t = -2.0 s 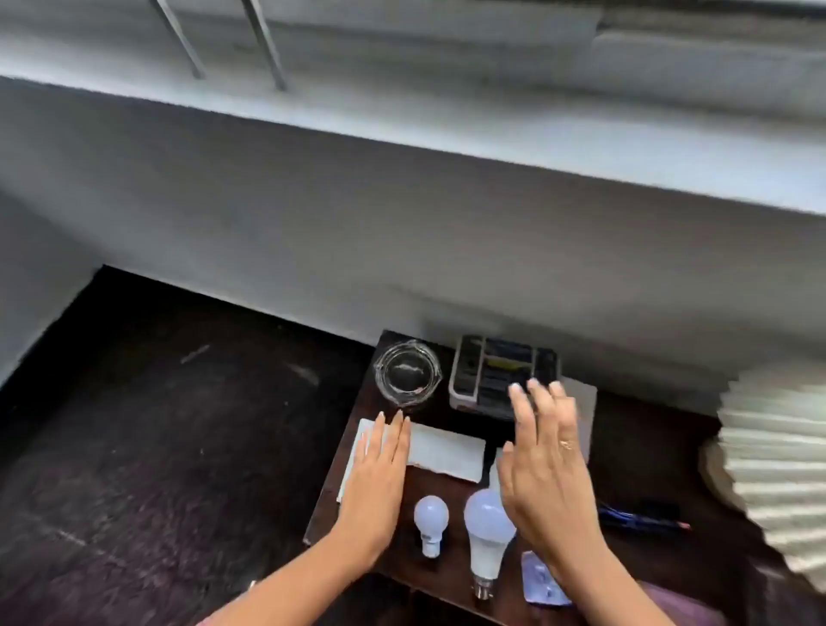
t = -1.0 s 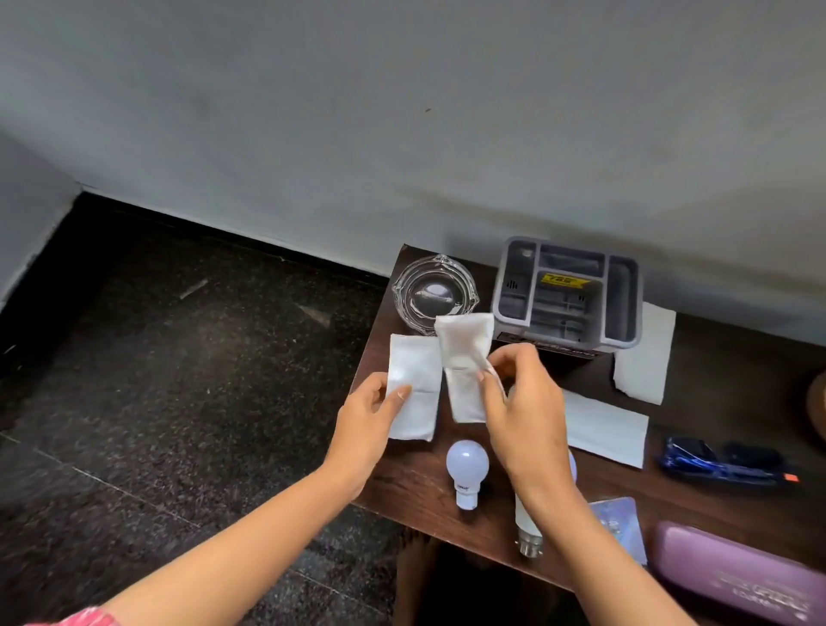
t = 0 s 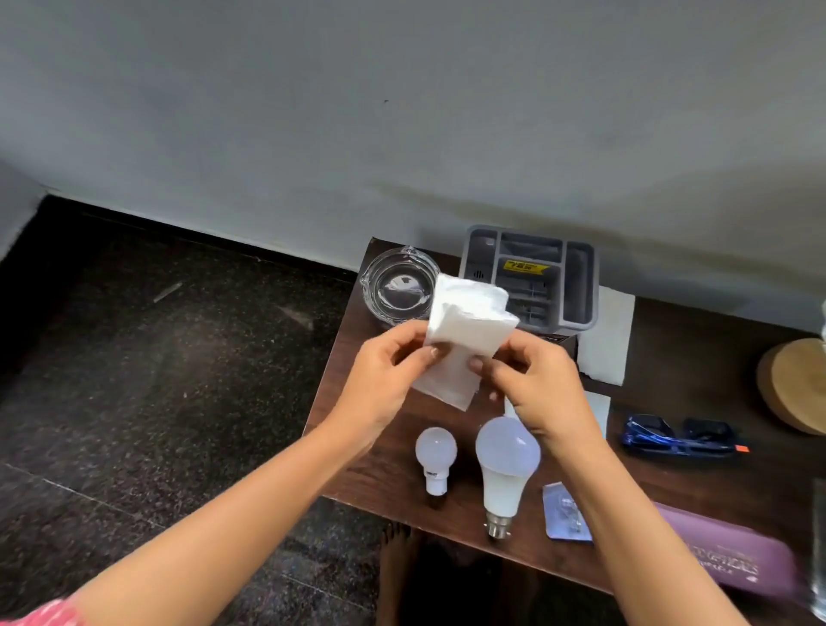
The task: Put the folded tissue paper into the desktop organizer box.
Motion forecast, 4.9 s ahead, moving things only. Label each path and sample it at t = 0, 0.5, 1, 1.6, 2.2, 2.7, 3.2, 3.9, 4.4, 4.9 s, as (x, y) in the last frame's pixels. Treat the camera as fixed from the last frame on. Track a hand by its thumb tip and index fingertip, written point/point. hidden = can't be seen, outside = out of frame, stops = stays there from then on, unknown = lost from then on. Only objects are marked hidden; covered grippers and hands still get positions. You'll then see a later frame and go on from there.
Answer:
folded white tissue: (454, 333) (547, 216) (558, 222) (546, 248) (544, 254) (542, 254) (545, 253) (533, 261) stops
folded white tissue: (465, 351) (544, 242) (555, 247) (541, 260) (539, 263) (540, 262) (541, 264) (533, 268) stops
folded white tissue: (589, 412) (589, 412) (589, 412) (589, 412) (589, 412) (589, 412) (589, 412) (589, 412) (547, 403) (550, 401)
left hand: (440, 348)/(456, 327) (504, 236)/(517, 229) (521, 238)/(524, 236) (517, 244)/(516, 236) (521, 250)/(510, 240) (523, 245)/(510, 235) (520, 237)/(520, 234) (533, 262)/(510, 233) (529, 379)/(524, 357) (535, 380)/(537, 369)
right hand: (469, 356)/(469, 345) (569, 254)/(560, 239) (575, 252)/(568, 242) (568, 267)/(562, 248) (555, 264)/(561, 243) (574, 263)/(563, 244) (577, 260)/(584, 245) (602, 261)/(599, 243) (578, 430)/(566, 390) (578, 429)/(573, 408)

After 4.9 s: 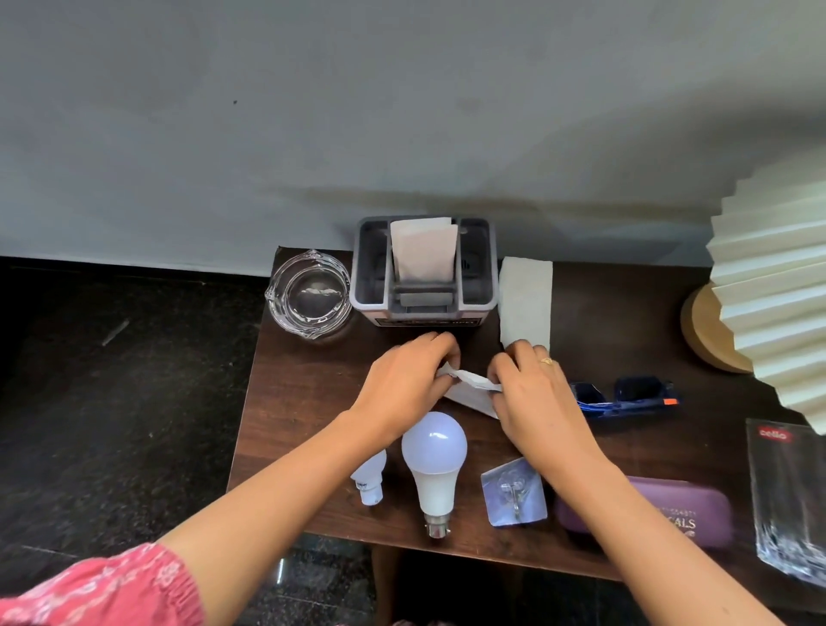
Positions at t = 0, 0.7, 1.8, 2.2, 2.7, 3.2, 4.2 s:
folded white tissue: (474, 387) (553, 298) (530, 305) (550, 324) (493, 318) (427, 254) (427, 272)
folded white tissue: (525, 303) (525, 303) (532, 293) (546, 314) (476, 317) (412, 248) (423, 266)
left hand: (455, 369)/(455, 357) (529, 354)/(530, 295) (534, 351)/(514, 293) (557, 347)/(523, 282) (467, 311)/(470, 300) (388, 249)/(398, 232) (395, 286)/(390, 285)
right hand: (510, 410)/(500, 390) (568, 300)/(577, 286) (539, 317)/(555, 289) (543, 326)/(549, 308) (475, 325)/(480, 289) (440, 258)/(431, 236) (450, 278)/(447, 261)

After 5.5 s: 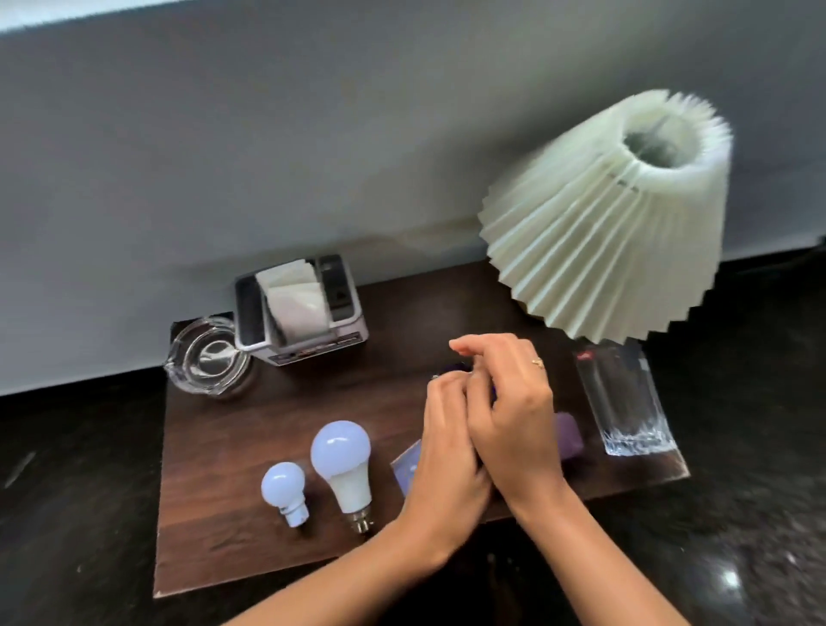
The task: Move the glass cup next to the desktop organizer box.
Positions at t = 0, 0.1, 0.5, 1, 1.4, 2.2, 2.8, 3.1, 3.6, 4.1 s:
clear drinking glass: (623, 398) (623, 398) (606, 389) (599, 385) (627, 420) (341, 411) (198, 346) (189, 335) stops
left hand: (506, 426)/(499, 380) (544, 427)/(532, 386) (622, 390)/(579, 347) (621, 377)/(579, 332) (651, 409)/(607, 345) (313, 417)/(266, 353) (171, 382)/(114, 329) (167, 365)/(100, 303) (173, 366)/(118, 306) (175, 368)/(110, 307)
right hand: (482, 368)/(453, 343) (533, 382)/(504, 359) (643, 391)/(654, 368) (632, 371)/(636, 351) (665, 410)/(667, 370) (314, 437)/(343, 354) (199, 383)/(177, 298) (187, 363)/(173, 297) (188, 365)/(191, 304) (185, 373)/(198, 302)

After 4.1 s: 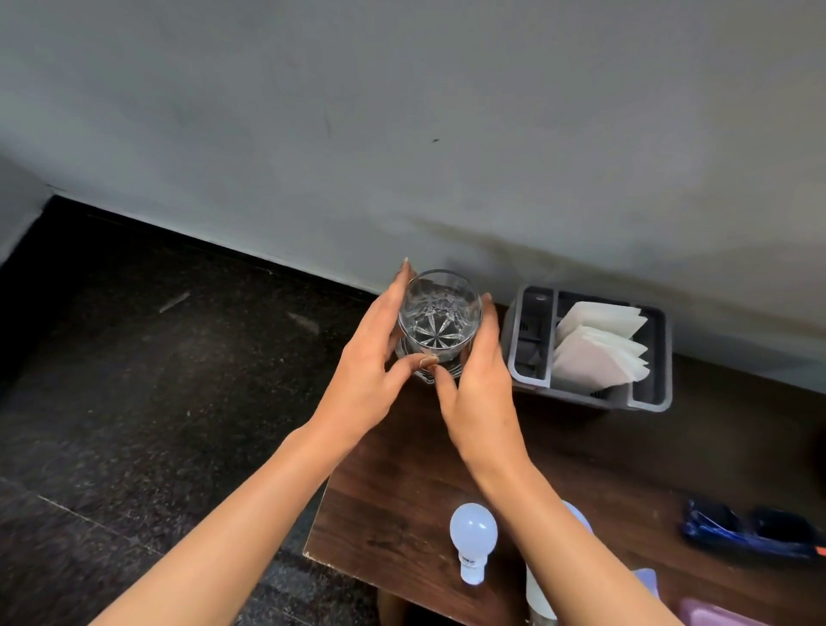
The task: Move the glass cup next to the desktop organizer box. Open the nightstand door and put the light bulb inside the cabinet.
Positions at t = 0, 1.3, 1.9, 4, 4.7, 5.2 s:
clear drinking glass: (439, 321) (437, 345) stops
dark wooden cabinet door: hidden (440, 620) outside (315, 587) stops
left hand: (427, 353)/(409, 263) outside/(527, 623) outside outside (458, 562)/(427, 508) (454, 515)/(465, 516)
right hand: (433, 362)/(480, 291) outside outside outside outside/(484, 603) (453, 559)/(468, 522)

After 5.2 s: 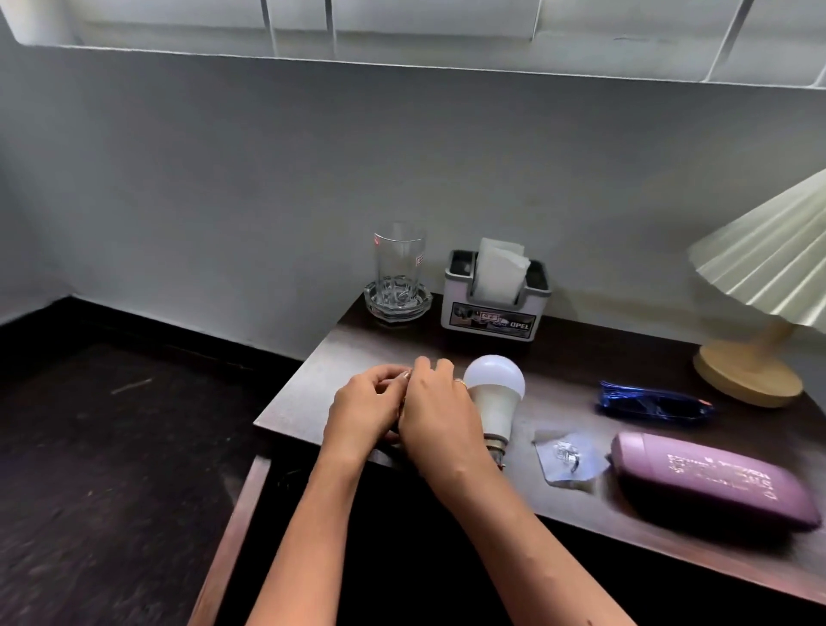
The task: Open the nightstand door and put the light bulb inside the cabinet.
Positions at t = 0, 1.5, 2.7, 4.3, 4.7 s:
large white light bulb: (494, 401) (494, 401) (494, 401) (473, 528) (468, 510)
left hand: (407, 371)/(416, 374) (391, 478)/(391, 477) (446, 415)/(446, 386) (467, 515)/(462, 489) (452, 486)/(455, 489)
right hand: (405, 402)/(418, 370) (404, 484)/(406, 494) (525, 500)/(493, 478) unknown

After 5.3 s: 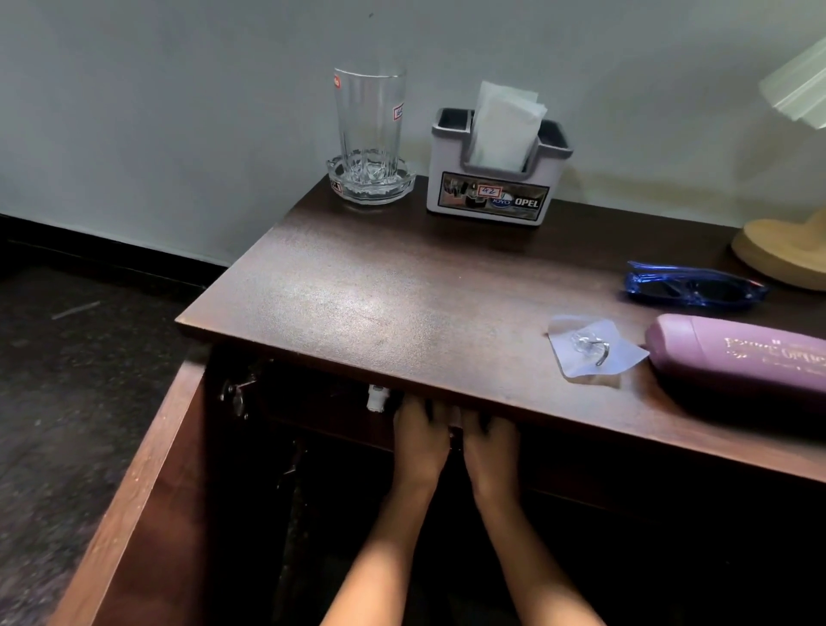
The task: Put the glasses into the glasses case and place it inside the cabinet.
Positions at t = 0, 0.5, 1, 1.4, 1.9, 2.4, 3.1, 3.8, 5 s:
large white light bulb: (456, 419) hidden hidden hidden (484, 431) stops
clear adhesive wall hook: (594, 348) (594, 348) (582, 346) (612, 430) (544, 496) (527, 427) (550, 435) (593, 452) (593, 452)
purple glasses case: (743, 359) (743, 359) (743, 359) (743, 359) (743, 359) (743, 359) (743, 359) (627, 333) (588, 315)
left hand: (434, 398)/(443, 405) (538, 434)/(535, 401) (560, 305)/(557, 297) (583, 396)/(586, 390) (512, 492)/(520, 467) (528, 454)/(522, 427) (666, 395)/(695, 350) (659, 354)/(638, 278) (613, 345)/(591, 272)
right hand: (470, 415)/(462, 418) (578, 497)/(556, 467) (602, 366)/(612, 309) (690, 472)/(659, 443) (567, 532)/(564, 496) (543, 452)/(539, 428) (802, 500)/(808, 489) (719, 382)/(689, 293) (653, 331)/(650, 295)

